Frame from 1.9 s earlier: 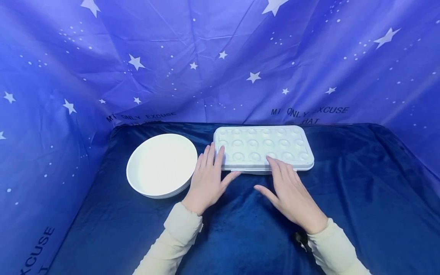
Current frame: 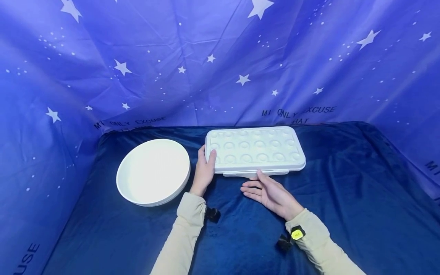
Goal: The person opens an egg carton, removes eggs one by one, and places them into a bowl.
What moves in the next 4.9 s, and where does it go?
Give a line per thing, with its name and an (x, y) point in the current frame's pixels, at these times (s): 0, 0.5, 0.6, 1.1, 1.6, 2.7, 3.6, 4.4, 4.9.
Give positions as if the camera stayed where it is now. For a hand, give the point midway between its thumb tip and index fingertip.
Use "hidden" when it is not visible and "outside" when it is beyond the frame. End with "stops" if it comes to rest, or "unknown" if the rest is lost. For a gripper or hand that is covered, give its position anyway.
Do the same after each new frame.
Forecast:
white plastic egg carton lid: (255, 148) (256, 147) (255, 147) (253, 148) (254, 147) (253, 119) (252, 108) stops
right hand: (260, 175) (258, 174) (257, 174) (258, 174) (258, 175) (258, 128) (255, 97) (252, 88) (249, 104)

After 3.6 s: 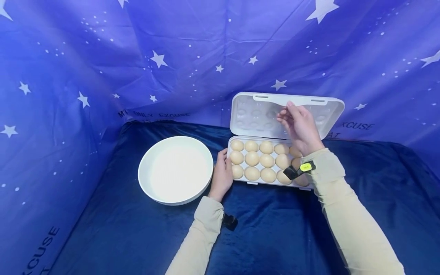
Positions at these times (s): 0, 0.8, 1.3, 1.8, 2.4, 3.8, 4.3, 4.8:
light brown egg: (237, 172) (237, 172) (237, 172) (237, 172) (237, 172) (238, 166) (207, 165) (204, 170)
left hand: (234, 152) (234, 153) (234, 153) (235, 153) (218, 142) (152, 162) stops
right hand: (293, 104) (290, 94) (289, 112) (271, 150) (245, 168) (239, 165) (206, 165) (204, 175)

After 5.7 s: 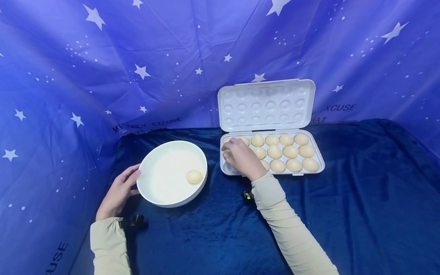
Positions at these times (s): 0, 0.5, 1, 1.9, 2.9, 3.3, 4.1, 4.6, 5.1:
light brown egg: (228, 154) (227, 153) (225, 150) (195, 166) (186, 171) stops
right hand: (229, 153) (231, 153) (227, 151) (198, 167) (206, 157) (227, 145) (233, 140) stops

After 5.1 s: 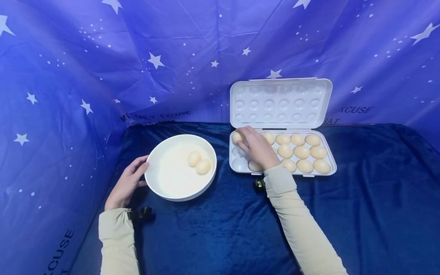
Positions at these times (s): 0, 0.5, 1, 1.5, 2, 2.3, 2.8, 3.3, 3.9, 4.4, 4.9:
light brown egg: (238, 137) (225, 141) (209, 155) (208, 159) (212, 179) stops
light brown egg: (255, 150) (255, 150) (255, 150) (255, 150) (255, 150) (255, 150) (254, 150) (253, 150) (252, 148) (247, 143) (228, 147)
right hand: (242, 136) (225, 141) (210, 155) (208, 161) (210, 164) (212, 161) (236, 149) (255, 147) (256, 149) (248, 144) (229, 148)

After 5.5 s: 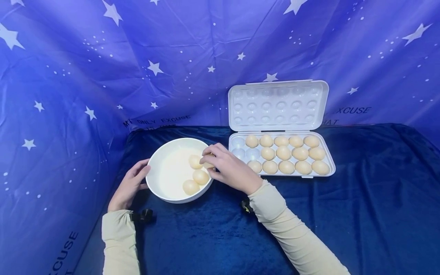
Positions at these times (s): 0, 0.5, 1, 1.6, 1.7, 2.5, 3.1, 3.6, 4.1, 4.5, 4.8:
light brown egg: (208, 162) (206, 167) stops
light brown egg: (252, 141) (252, 141) (252, 141) (252, 141) (252, 141) (252, 141) (250, 141) (251, 141) (251, 139) (247, 131) (237, 133)
right hand: (211, 166) (208, 171) (208, 171) (207, 165) (210, 159) (247, 139) (255, 138) (255, 139) (255, 139) (249, 132) (239, 134)

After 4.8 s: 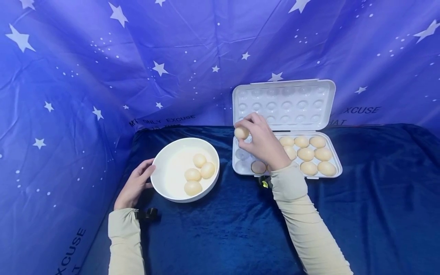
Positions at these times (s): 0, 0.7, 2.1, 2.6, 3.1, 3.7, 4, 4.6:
light brown egg: (241, 133) (213, 154) (208, 169) stops
right hand: (243, 134) (216, 156) (213, 166) (226, 146) (256, 132) (261, 136) (264, 139) (269, 138)

